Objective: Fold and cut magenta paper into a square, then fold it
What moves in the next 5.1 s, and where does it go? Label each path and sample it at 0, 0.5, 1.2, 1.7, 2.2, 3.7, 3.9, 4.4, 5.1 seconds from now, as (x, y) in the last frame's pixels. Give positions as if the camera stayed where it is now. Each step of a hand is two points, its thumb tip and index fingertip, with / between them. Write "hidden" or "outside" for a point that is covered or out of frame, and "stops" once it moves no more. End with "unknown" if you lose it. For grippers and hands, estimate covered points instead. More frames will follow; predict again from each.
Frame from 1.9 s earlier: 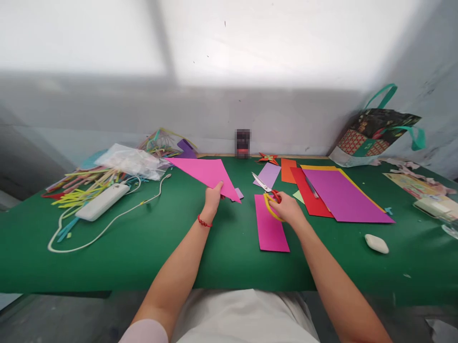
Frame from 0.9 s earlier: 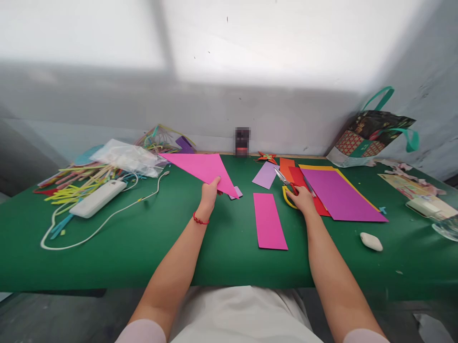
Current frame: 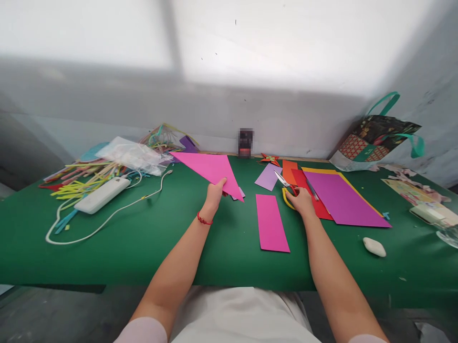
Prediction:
folded magenta paper triangle: (215, 170) (220, 171) (220, 171) (217, 169) (217, 170) (226, 174) (231, 177) (240, 176) (258, 177)
magenta paper strip: (271, 223) (271, 223) (263, 235) (266, 202) (290, 182) (296, 177) stops
left hand: (227, 179)/(225, 185) (232, 182)/(231, 189) (233, 183)/(231, 189) (229, 180)/(227, 188) (229, 181)/(227, 188) (239, 181)/(238, 196) (246, 186)/(243, 201) (215, 168)/(222, 184) (246, 185)/(250, 186)
right hand: (285, 192)/(291, 189) (267, 193)/(269, 191) (257, 198)/(263, 204) (288, 183)/(287, 192) (309, 188)/(311, 187) (255, 197)/(248, 202) (248, 206)/(247, 204) (262, 200)/(260, 197) (262, 192)/(262, 184)

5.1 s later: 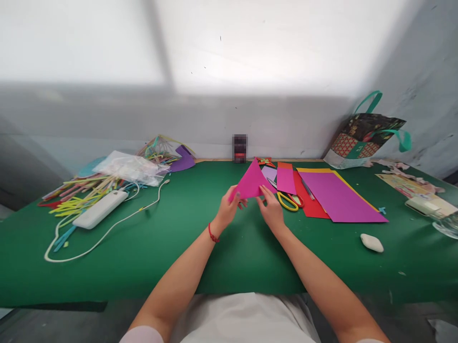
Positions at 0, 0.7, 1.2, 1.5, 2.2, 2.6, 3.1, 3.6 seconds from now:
folded magenta paper triangle: (253, 181) (259, 181) (248, 166) (264, 203) (264, 207) (265, 202) (262, 211) (262, 211)
red and yellow scissors: (285, 197) (285, 197) (284, 198) (283, 198) (285, 198) (288, 188) (304, 181) (298, 187)
left hand: (240, 191)/(245, 190) (243, 194)/(243, 193) (232, 188)/(234, 182) (239, 210)/(249, 209) (243, 212)/(242, 196) (241, 205)/(239, 195) (237, 199)/(236, 200) (239, 207)/(238, 201)
right hand: (258, 196)/(257, 187) (262, 194)/(265, 194) unknown

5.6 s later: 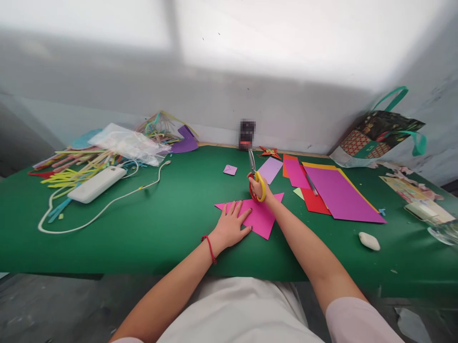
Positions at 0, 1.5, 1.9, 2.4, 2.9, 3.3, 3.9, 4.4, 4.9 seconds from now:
folded magenta paper triangle: (256, 216) (256, 213) (257, 212) (254, 206) (244, 174) (237, 174) (244, 189) (245, 191) (240, 191)
red and yellow scissors: hidden (284, 179) (281, 184) (289, 183) (295, 183) (277, 188) (285, 186) (292, 184) (250, 179)
left hand: (252, 227)/(251, 209) (251, 227)/(250, 209) (251, 224)/(249, 209) (245, 200)/(240, 202) (244, 186)/(237, 186) (248, 187)/(245, 188) (254, 200)/(253, 205) (240, 197)/(241, 188) (237, 197)/(240, 188)

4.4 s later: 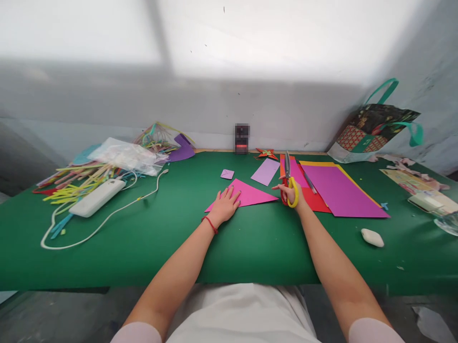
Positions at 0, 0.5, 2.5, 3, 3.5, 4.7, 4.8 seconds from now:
red and yellow scissors: (289, 185) (244, 183) hidden (281, 184) (291, 184) (290, 188) (289, 189)
right hand: (277, 184)/(280, 179) (237, 178)/(237, 178) unknown

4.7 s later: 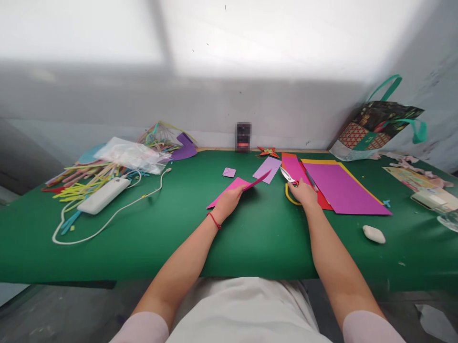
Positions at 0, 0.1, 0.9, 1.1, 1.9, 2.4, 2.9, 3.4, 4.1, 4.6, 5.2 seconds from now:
folded magenta paper triangle: (240, 187) (239, 187) (241, 177) (245, 177) (250, 174) (251, 172) (251, 173) (251, 171) (271, 171) (265, 176) (254, 166)
left hand: (242, 192)/(247, 187) (239, 193)/(246, 185) (234, 191)/(248, 183) (239, 194)/(252, 187) (237, 185)/(242, 188) (230, 179)/(238, 183) (222, 179)/(233, 178) (218, 179)/(229, 174) (240, 182)/(244, 185) (252, 199)/(268, 201) unknown
right hand: (290, 183)/(300, 180) (295, 183)/(297, 183) (260, 188)/(255, 181) (259, 185)/(255, 187) (264, 183)/(264, 186) (263, 185)/(263, 185) (263, 185)/(262, 187) (268, 180)/(268, 188) (273, 176)/(266, 186) (272, 184)/(272, 173) (257, 174)/(260, 171)

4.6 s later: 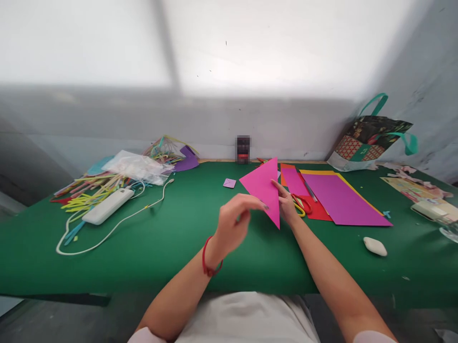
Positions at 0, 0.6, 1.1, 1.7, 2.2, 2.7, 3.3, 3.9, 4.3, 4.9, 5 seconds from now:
folded magenta paper triangle: (264, 187) (254, 177) (268, 175) (258, 178) (249, 180) (257, 171) (240, 191) (245, 188) (249, 191) (254, 189) (254, 188)
right hand: (272, 194)/(271, 183) (256, 185)/(260, 181) (262, 184)/(264, 185) (268, 178)/(267, 180) (274, 177)/(270, 186) (275, 178)/(275, 181) (259, 194)/(253, 186) (251, 191)/(253, 197) (260, 188)/(261, 200) (264, 186)/(264, 198) (264, 186)/(264, 198)

